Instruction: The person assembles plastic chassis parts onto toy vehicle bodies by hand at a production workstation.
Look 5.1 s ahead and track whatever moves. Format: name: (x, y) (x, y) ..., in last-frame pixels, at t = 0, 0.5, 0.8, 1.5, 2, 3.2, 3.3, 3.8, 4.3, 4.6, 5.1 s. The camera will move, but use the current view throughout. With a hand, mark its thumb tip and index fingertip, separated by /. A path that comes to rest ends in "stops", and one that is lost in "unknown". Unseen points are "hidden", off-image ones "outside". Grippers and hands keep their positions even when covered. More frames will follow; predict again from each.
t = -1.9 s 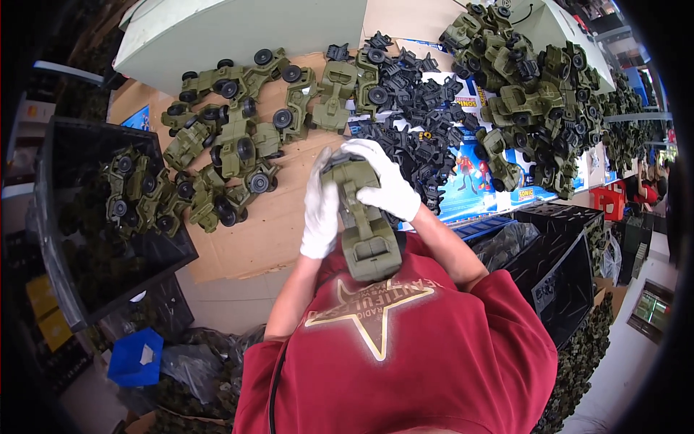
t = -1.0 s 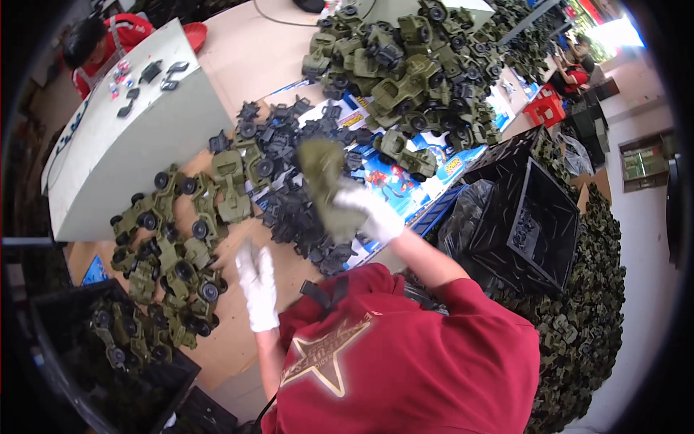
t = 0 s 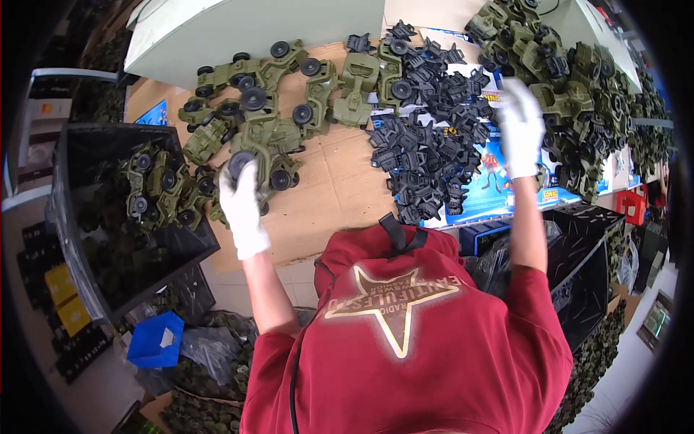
olive green toy jeep: (256, 141) (331, 210) (330, 211) (335, 209) (340, 215) (354, 220) (353, 220) (356, 219) (376, 211) (380, 213) (364, 206)
black plastic bumper part: hidden hidden hidden (362, 147) (363, 150) (378, 143) (375, 148) (371, 150) (367, 156) (373, 161) (349, 153)
left hand: (251, 164)/(241, 156) (286, 211)/(315, 216) (306, 213)/(287, 207) (349, 212)/(324, 170) (355, 212)/(344, 173) (366, 215)/(361, 170) (367, 212)/(362, 171) (369, 207)/(362, 171) (373, 184)/(347, 142) (380, 193)/(362, 149) (337, 162)/(337, 147)
right hand: (502, 97)/(507, 82) (352, 188)/(355, 178) (362, 169)/(364, 159) (359, 150)/(354, 137) (368, 163)/(357, 148) (398, 145)/(373, 131) (395, 152)/(376, 136) (391, 158)/(374, 145) (382, 144)/(363, 152) (377, 186)/(377, 143) (360, 175)/(371, 141)

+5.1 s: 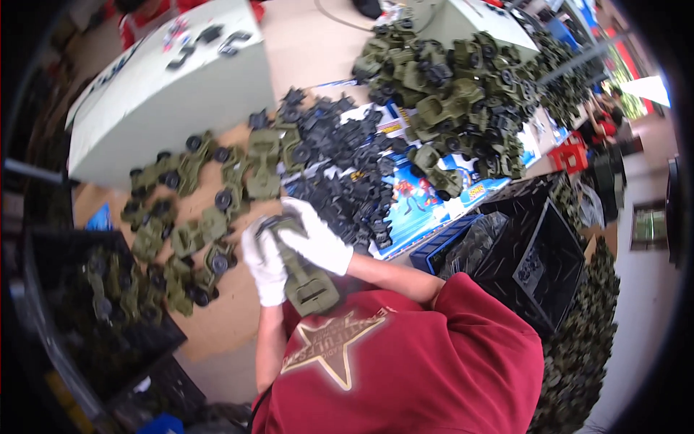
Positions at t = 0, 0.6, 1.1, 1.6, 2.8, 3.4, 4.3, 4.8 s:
olive green toy jeep: (298, 266) (387, 80) hidden hidden hidden hidden hidden hidden
olive green toy jeep: (231, 181) (231, 181) (231, 181) (231, 181) (270, 259) (288, 259) (295, 260) (309, 253)
black plastic bumper part: hidden hidden hidden hidden (332, 166) (293, 196) (297, 200) (291, 209)
left hand: (262, 233)/(260, 220) (223, 257)/(218, 251) (218, 256)/(213, 251) (224, 195)/(206, 195) (279, 251)/(249, 240) (305, 256)/(292, 225) (303, 246)/(295, 226) (316, 241)/(275, 216)
right hand: (285, 239)/(288, 206) (387, 76)/(394, 73) (491, 59)/(503, 67) (521, 73)/(536, 76) (339, 164)/(334, 159) (291, 190)/(286, 192) (312, 205)/(293, 195) (298, 197)/(285, 204)

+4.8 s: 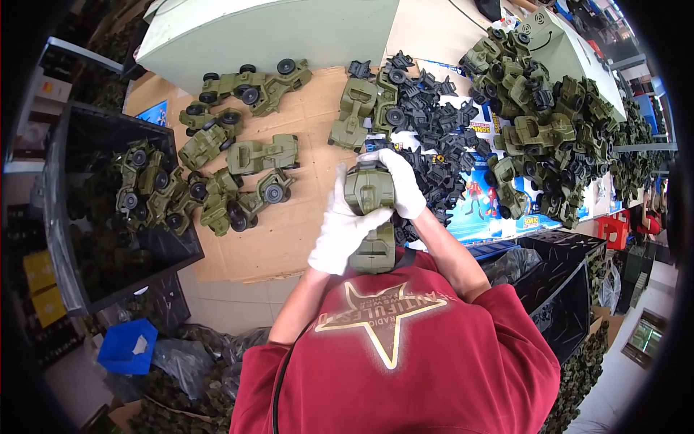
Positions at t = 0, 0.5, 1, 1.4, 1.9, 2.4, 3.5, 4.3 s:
olive green toy jeep: (371, 215) (367, 230) (396, 199) (595, 181) hidden hidden hidden hidden
olive green toy jeep: (354, 113) (354, 113) (354, 113) (344, 106) (312, 116) (361, 179) (320, 193) (352, 222)
black plastic bumper part: hidden hidden hidden hidden hidden hidden (413, 153) (378, 163)
left hand: (383, 206)/(347, 167) (357, 188)/(357, 173) (358, 145)/(349, 128) (355, 138)/(326, 102) (312, 142)/(291, 121) (327, 196)/(326, 147) (334, 192)/(296, 160) (366, 217)/(346, 171)
right hand: (380, 157)/(363, 159) (372, 187)/(366, 173) (397, 214)/(393, 180) (608, 191)/(604, 178) (623, 161)/(619, 159) (402, 197)/(377, 185) (404, 157)/(412, 158) (393, 197)/(385, 155)

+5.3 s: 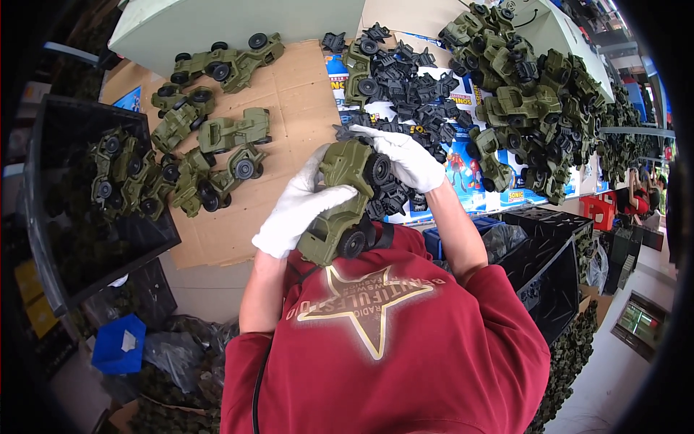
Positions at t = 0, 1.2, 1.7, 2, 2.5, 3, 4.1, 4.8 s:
olive green toy jeep: (339, 201) (342, 195) (326, 196) (386, 167) (516, 156) stops
olive green toy jeep: (359, 73) (359, 73) (359, 73) (359, 73) (359, 73) (339, 66) (306, 178) (333, 201)
black plastic bumper part: (350, 133) (340, 137) (321, 137) hidden hidden hidden hidden hidden
black plastic bumper part: hidden hidden hidden hidden hidden hidden (375, 111) (347, 137)
left hand: (352, 192)/(340, 149) (345, 178)/(327, 126) (308, 143)/(312, 134) (345, 131)/(335, 106) (323, 139)/(310, 132) (353, 98)/(336, 83) (320, 174)/(308, 142) (346, 187)/(340, 156)
right hand: (376, 140)/(353, 129) (343, 156)/(340, 129) (321, 150)/(332, 124) (390, 186)/(382, 161) (519, 162)/(514, 169) (437, 149)/(439, 143) (390, 105)/(382, 101) (367, 148)/(349, 132)

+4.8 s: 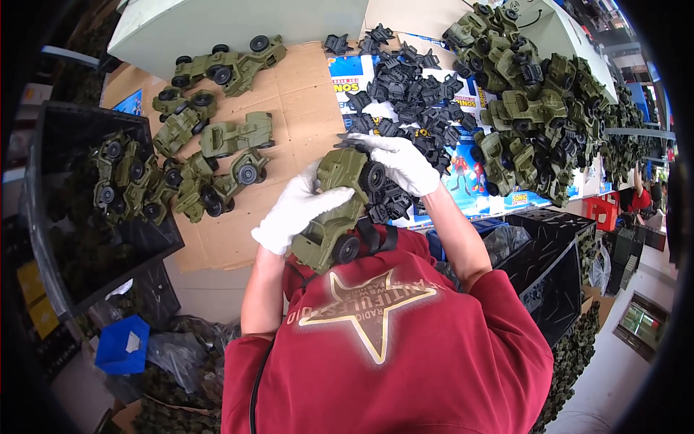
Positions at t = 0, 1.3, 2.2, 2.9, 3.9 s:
olive green toy jeep: (337, 208) (323, 176) (564, 193) hidden hidden
olive green toy jeep: (237, 179) (237, 179) (237, 179) (237, 171) (270, 184)
black plastic bumper part: (351, 142) (297, 120) hidden hidden hidden
left hand: (350, 194)/(344, 161) (291, 127)/(289, 117) (331, 185)/(324, 170) (256, 170)/(221, 146) (293, 189)/(260, 167)
right hand: (372, 153)/(353, 137) (326, 173)/(345, 141) (573, 200)/(567, 193) (566, 198)/(568, 206) (358, 129)/(356, 120)

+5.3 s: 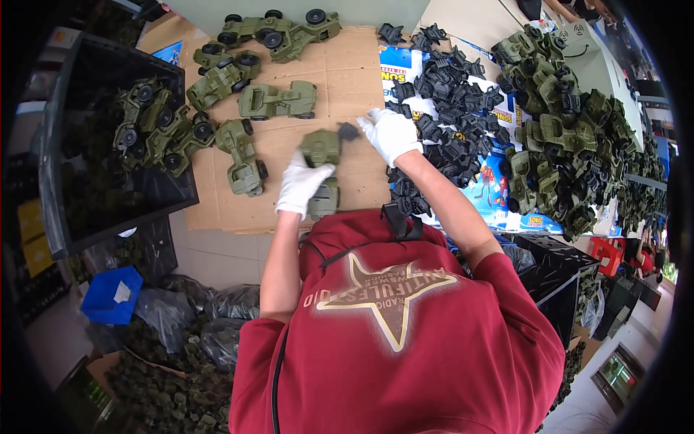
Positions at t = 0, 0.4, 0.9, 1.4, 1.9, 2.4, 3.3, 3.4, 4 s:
olive green toy jeep: (322, 171) (293, 191) (294, 197) (312, 202) (333, 199) (341, 190) (337, 174) (330, 165) (509, 97)
black plastic bumper part: (348, 131) (335, 135) (344, 138) (347, 133) (356, 135) (360, 127) (311, 121) (302, 115) hidden
left hand: (334, 168)/(315, 148) (299, 181)/(289, 165) (303, 187)/(296, 168) (320, 191)/(316, 161) (346, 190)/(345, 161) (359, 180)/(347, 145) (316, 132)/(322, 125) (305, 128)/(309, 118) (234, 158)/(202, 161)
right hand: (359, 121)/(374, 119) (327, 148)/(340, 131) (334, 145)/(352, 129) (358, 137)/(347, 120) (374, 145)/(356, 124) (377, 127)/(359, 122) (347, 156)/(356, 128) (343, 170)/(352, 137) (502, 99)/(518, 93)

